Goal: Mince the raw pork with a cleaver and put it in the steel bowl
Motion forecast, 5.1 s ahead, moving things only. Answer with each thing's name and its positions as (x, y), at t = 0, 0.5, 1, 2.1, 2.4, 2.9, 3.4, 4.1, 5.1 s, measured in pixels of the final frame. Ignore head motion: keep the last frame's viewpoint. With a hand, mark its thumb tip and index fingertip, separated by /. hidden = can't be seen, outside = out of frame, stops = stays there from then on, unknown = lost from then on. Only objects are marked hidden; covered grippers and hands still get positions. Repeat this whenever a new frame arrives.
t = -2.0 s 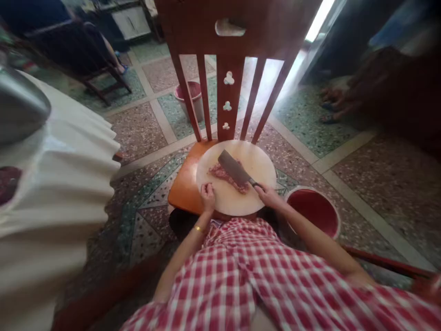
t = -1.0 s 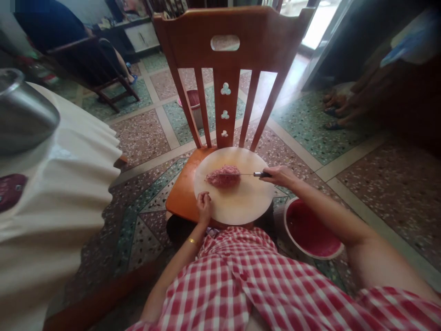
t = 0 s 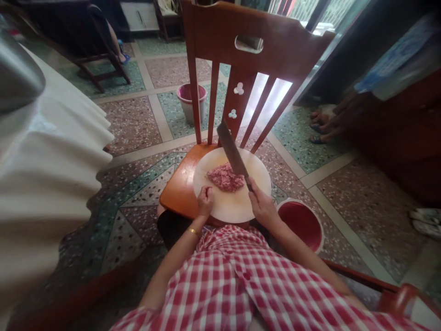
steel cleaver with black handle: (234, 154) (236, 151) (227, 176) (225, 155) (229, 182) (224, 170) (226, 160) (231, 172) (241, 160)
right hand: (249, 194)/(246, 177) (249, 196)/(247, 179) (244, 200)/(240, 187) (245, 196)/(241, 181) (248, 206)/(242, 193) (247, 201)/(241, 187) (247, 199)/(243, 183) (253, 201)/(247, 188) (256, 193)/(253, 180)

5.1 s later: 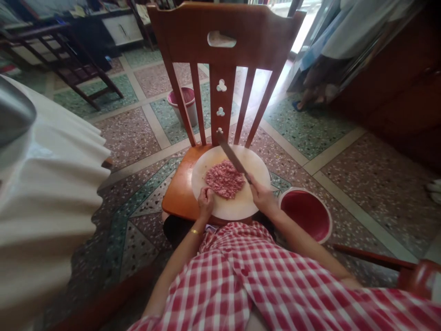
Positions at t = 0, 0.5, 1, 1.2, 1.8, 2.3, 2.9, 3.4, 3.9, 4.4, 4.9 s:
steel cleaver with black handle: (233, 157) (233, 170) (237, 168) (239, 148) (240, 167) (242, 163) (254, 161) (245, 169) (231, 187) (249, 164) (223, 173)
right hand: (252, 188)/(248, 175) (250, 190)/(246, 179) (253, 189)/(249, 178) (258, 182)/(255, 170) (256, 187)/(253, 177) (258, 183)/(255, 173) (274, 189)/(271, 179) (255, 191)/(253, 185) (255, 211)/(248, 201) (266, 177)/(264, 175) (245, 177)/(240, 171)

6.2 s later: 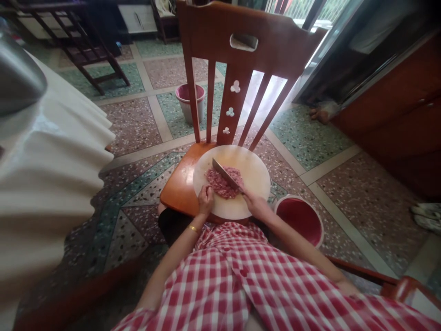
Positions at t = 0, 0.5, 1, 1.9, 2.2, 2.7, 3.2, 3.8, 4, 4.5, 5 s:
steel cleaver with black handle: (227, 176) (228, 175) (231, 147) (229, 167) (228, 156) (232, 155) (228, 177) (230, 168) (234, 173) (232, 174) (234, 171)
right hand: (244, 197)/(238, 186) (241, 198)/(237, 185) (247, 193)/(245, 176) (244, 193)/(240, 180) (246, 192)/(243, 177) (246, 192)/(245, 178) (243, 197)/(239, 186) (249, 196)/(245, 184) (248, 193)/(245, 182) (245, 193)/(240, 183) (246, 195)/(242, 184)

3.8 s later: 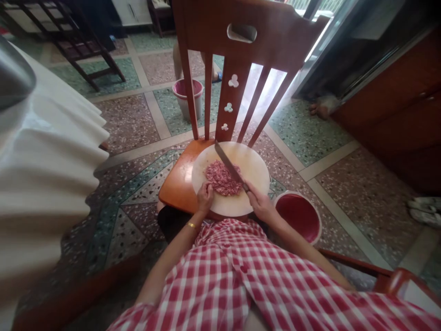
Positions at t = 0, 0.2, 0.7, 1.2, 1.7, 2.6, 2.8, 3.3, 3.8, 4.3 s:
steel cleaver with black handle: (229, 165) (233, 170) (231, 172) (233, 169) (241, 162) (225, 165) (225, 162) (227, 156) (227, 169) (226, 178)
right hand: (248, 194)/(244, 181) (247, 191)/(244, 179) (244, 191)/(239, 181) (246, 192)/(241, 181) (257, 191)/(252, 184) (237, 186)/(233, 180) unknown

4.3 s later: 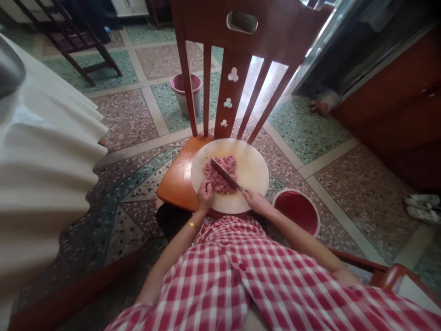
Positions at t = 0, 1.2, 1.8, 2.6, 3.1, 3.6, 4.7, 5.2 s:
steel cleaver with black handle: (225, 175) (221, 177) (225, 193) (236, 189) (232, 182) (228, 166) (224, 146) (221, 154)
left hand: (208, 184)/(211, 183) (205, 187)/(207, 186) (196, 186)/(198, 185) (203, 187)/(204, 186) (204, 187)/(205, 187) (206, 185)/(208, 184) stops
right hand: (244, 191)/(244, 196) (240, 194)/(241, 197) (244, 207)/(248, 209) (261, 200)/(264, 201) (257, 179)/(260, 176) (247, 176)/(249, 183) (243, 183)/(239, 169) (238, 187)/(234, 174)

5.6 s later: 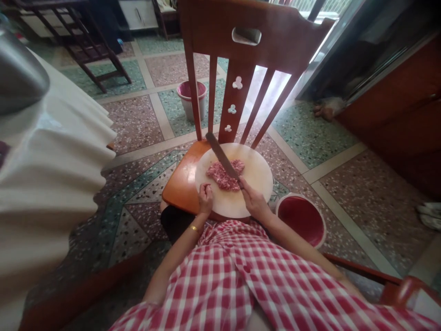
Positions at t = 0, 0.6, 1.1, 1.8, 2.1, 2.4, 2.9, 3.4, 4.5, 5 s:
steel cleaver with black handle: (223, 158) (226, 178) (226, 177) (223, 180) (221, 158) (225, 177) (222, 171) (224, 157) (250, 147) (240, 154)
left hand: (209, 187)/(211, 186) (207, 187)/(209, 187) (208, 189)/(209, 188) (209, 189)/(210, 187) (209, 189)/(210, 188) (205, 189)/(207, 189) (204, 189)/(207, 189) (206, 190)/(208, 189) (190, 174)/(192, 176) (217, 188)/(221, 184)
right hand: (243, 193)/(238, 181) (241, 199)/(236, 188) (244, 199)/(239, 187) (242, 199)/(237, 187) (242, 193)/(237, 179) (245, 198)/(239, 186) (245, 196)/(239, 184) (248, 190)/(243, 177) (268, 185)/(267, 171) (257, 187)/(254, 174)

